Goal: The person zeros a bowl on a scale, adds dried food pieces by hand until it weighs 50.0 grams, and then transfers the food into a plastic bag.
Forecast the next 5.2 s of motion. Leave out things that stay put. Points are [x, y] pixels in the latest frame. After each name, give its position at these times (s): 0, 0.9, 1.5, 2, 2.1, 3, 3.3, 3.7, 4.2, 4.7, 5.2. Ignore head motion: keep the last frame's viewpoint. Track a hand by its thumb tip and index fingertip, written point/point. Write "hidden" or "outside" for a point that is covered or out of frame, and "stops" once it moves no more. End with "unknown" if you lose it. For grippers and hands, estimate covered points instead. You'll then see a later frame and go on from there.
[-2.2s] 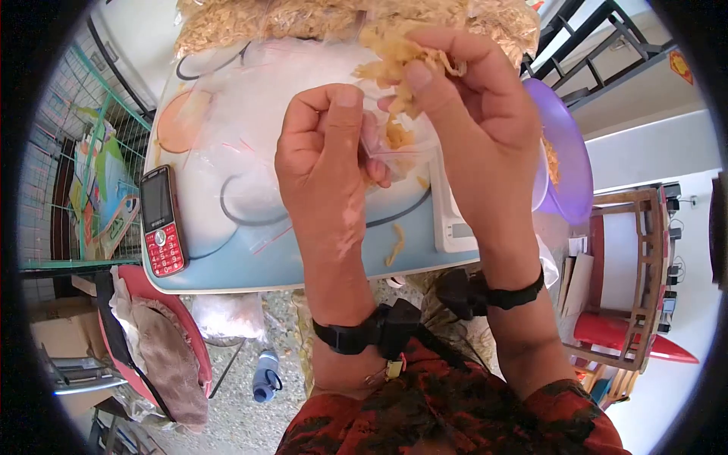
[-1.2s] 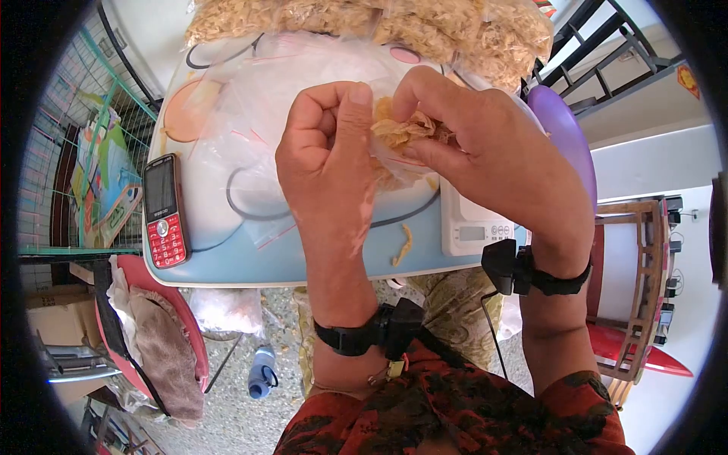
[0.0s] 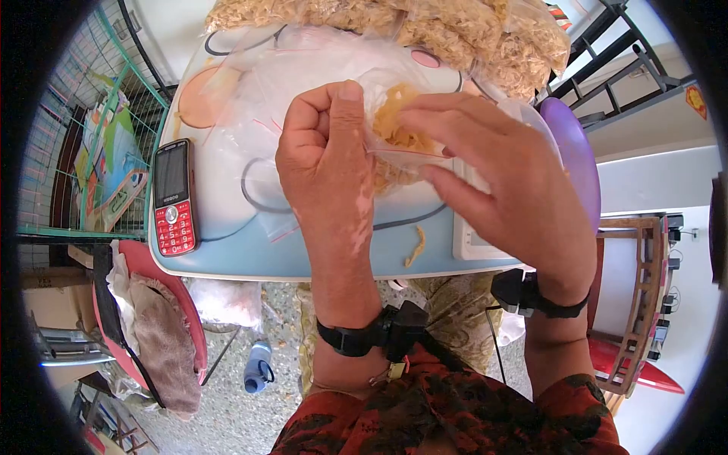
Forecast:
clear zip bag with dried food: [396, 142] [393, 151] [404, 141] [405, 135] [399, 132] [457, 193] [510, 299] [517, 356] [500, 276] [483, 173] [463, 141]
left hand: [353, 79]/[356, 92] [332, 86]/[336, 94] [347, 82]/[354, 91] [352, 79]/[358, 90] [351, 79]/[358, 90] [429, 123]/[416, 126] [529, 250]/[510, 240] [510, 334]/[469, 301] [476, 273]/[442, 252] [476, 105]/[456, 82] [465, 81]/[453, 74]
right hand: [441, 170]/[415, 121] [432, 279]/[428, 259] [450, 292]/[445, 278] [454, 168]/[439, 132] [439, 176]/[421, 140] [523, 280]/[544, 259] [569, 298]/[598, 257] [567, 312]/[554, 298] [559, 243]/[553, 225] [519, 179]/[515, 167] [486, 188]/[484, 163]

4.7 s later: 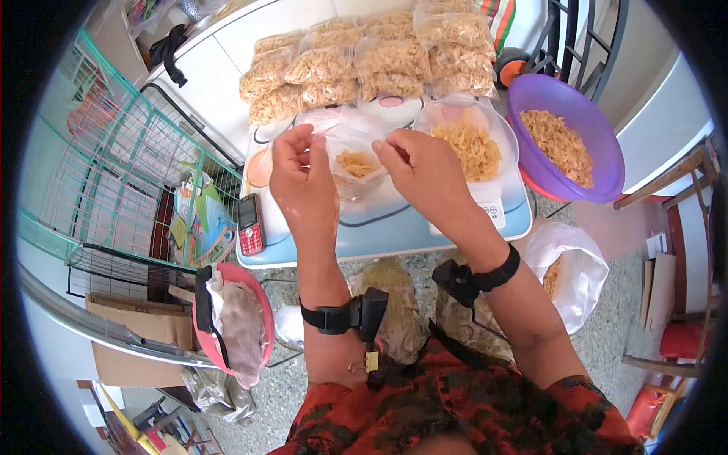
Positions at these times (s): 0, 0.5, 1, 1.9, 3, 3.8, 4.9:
clear zip bag with dried food: [353, 163] [364, 151] [371, 155] [382, 146] stops
left hand: [321, 138]/[317, 132] [350, 120]/[347, 119] [347, 125]/[345, 129] [357, 114]/[352, 117] [353, 116]/[350, 117] stops
right hand: [383, 156]/[391, 151] [395, 171]/[388, 157] [490, 171]/[498, 155] [505, 162]/[517, 135] [456, 163]/[447, 142] [466, 140]/[452, 110] [453, 149]/[456, 138]

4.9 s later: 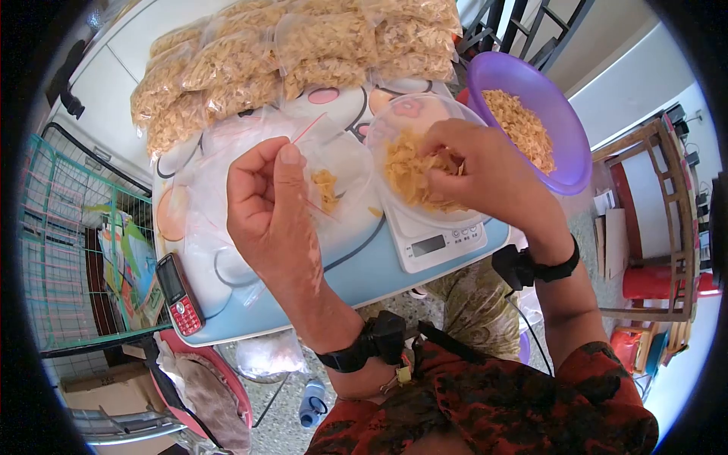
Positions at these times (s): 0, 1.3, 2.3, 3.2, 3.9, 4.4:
clear zip bag with dried food: [330, 182] [338, 173] [312, 184] [281, 196] [278, 198] [305, 194]
handful of dried yellow food pieces: [438, 166] [445, 131] hidden [285, 198] [285, 192] [306, 190]
left hand: [286, 148]/[279, 144] [300, 143]/[300, 142] [277, 157]/[280, 148] [234, 174]/[236, 166] [231, 177]/[231, 168] [244, 169]/[247, 161]
right hand: [435, 170]/[437, 153] [479, 126]/[451, 102] [328, 192]/[327, 174] [310, 236]/[293, 199] [328, 239]/[309, 210] [422, 178]/[408, 134]

